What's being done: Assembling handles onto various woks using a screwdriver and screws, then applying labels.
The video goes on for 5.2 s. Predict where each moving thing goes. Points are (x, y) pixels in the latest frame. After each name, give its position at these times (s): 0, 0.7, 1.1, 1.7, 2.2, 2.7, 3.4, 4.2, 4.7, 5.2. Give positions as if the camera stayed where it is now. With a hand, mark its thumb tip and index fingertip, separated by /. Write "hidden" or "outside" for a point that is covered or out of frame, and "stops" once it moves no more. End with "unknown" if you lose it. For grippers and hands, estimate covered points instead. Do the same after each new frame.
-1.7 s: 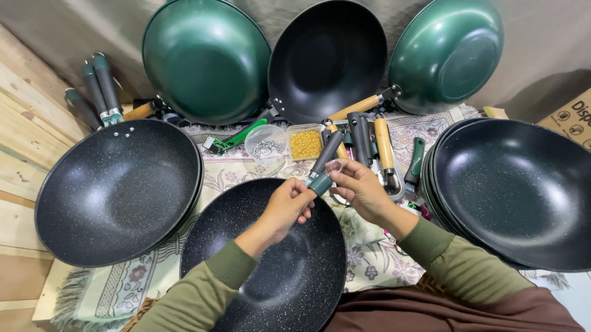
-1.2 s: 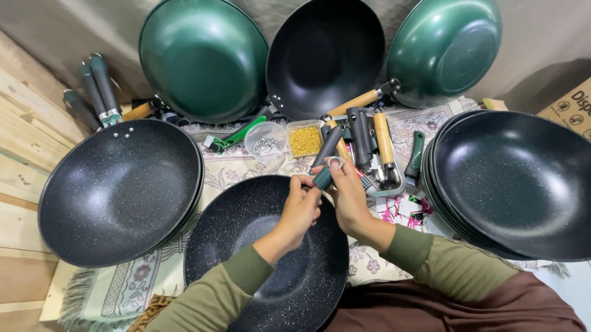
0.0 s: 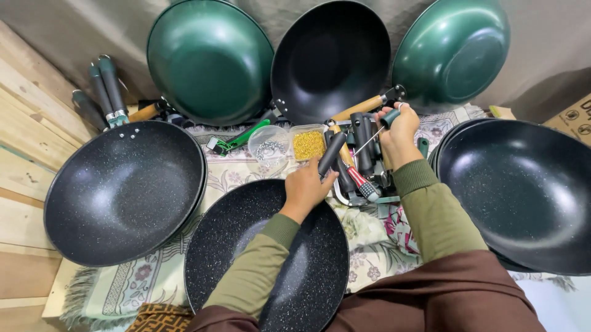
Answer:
green handle end cap with ring bolt: (390, 117) (389, 116) (388, 115) (374, 118) (341, 140) stops
black speckled wok with dark handle: (267, 259) (260, 276) stops
left hand: (335, 174)/(317, 159) (327, 188)/(311, 190) (326, 188)/(309, 187) (328, 188)/(312, 192) (324, 187)/(308, 192) (324, 187)/(309, 192) (324, 186)/(310, 191) (325, 188)/(310, 193) (326, 189)/(310, 193) (325, 189)/(313, 186)
right hand: (409, 104)/(400, 104) (407, 102)/(400, 101) (411, 102)/(402, 101) (393, 105)/(385, 103) (352, 122)/(342, 125) (346, 126)/(349, 121) (346, 126)/(347, 122) (340, 130)/(349, 127) (352, 124)/(350, 131) (350, 123)/(350, 132)

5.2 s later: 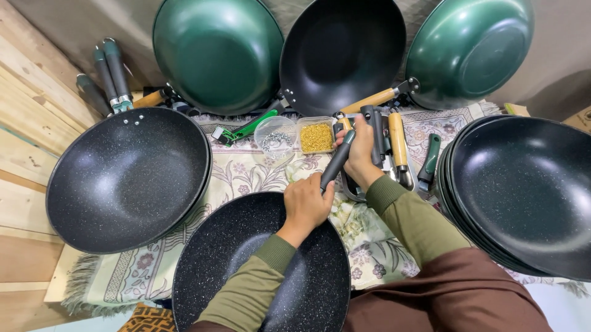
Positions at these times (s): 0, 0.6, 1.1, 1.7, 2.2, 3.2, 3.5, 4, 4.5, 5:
right hand: (361, 116)/(360, 125) (363, 112)/(364, 122) (354, 113)/(353, 114) (364, 117)/(346, 125) (361, 117)/(344, 126) (374, 118)/(355, 118) (364, 119)/(350, 121) (364, 118)/(349, 118) (357, 122)/(356, 120) (367, 126)/(355, 115)

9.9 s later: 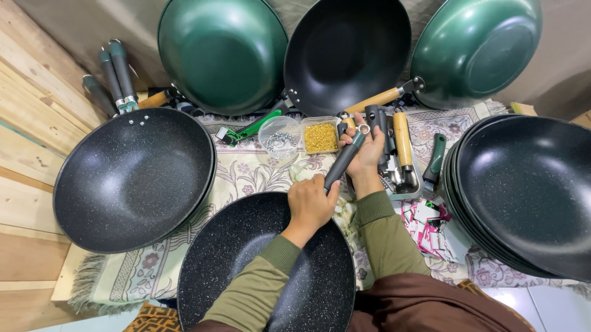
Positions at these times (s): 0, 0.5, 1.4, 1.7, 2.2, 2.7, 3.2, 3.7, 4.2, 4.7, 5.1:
right hand: (377, 124)/(359, 115) (368, 125)/(360, 119) (373, 126)/(358, 114) (375, 124)/(362, 120) (370, 121)/(361, 124) (363, 120)/(360, 128) (361, 125)/(360, 115) (374, 126)/(359, 113) (368, 123)/(361, 117) (372, 127)/(359, 114) (372, 126)/(358, 114)

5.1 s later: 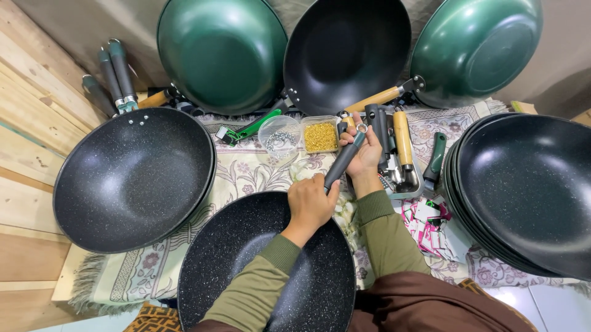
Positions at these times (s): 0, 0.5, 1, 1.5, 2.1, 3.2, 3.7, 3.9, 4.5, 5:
right hand: (371, 125)/(357, 113) (375, 124)/(361, 119) (375, 123)/(363, 123) (371, 120)/(362, 128) (361, 120)/(364, 130) (374, 123)/(357, 113) (376, 122)/(361, 119) (377, 121)/(363, 125) (373, 117)/(362, 128) (365, 115)/(361, 129)

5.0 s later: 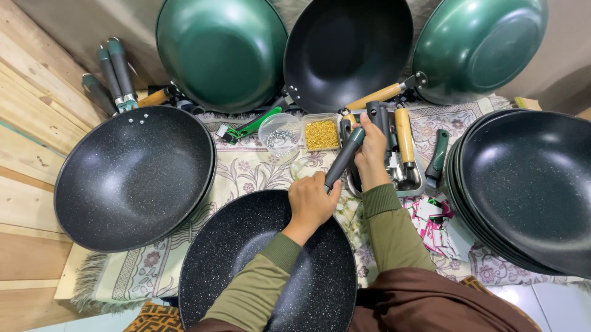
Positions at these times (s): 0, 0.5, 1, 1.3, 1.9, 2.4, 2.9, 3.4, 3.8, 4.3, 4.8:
right hand: (366, 112)/(363, 126) (368, 112)/(349, 114) (366, 113)/(349, 110) (362, 113)/(348, 113) (360, 112)/(353, 118) (363, 113)/(345, 115) (360, 115)/(349, 117) (363, 111)/(348, 110) (380, 117)/(353, 109) (382, 119)/(363, 120) (379, 118)/(365, 121)

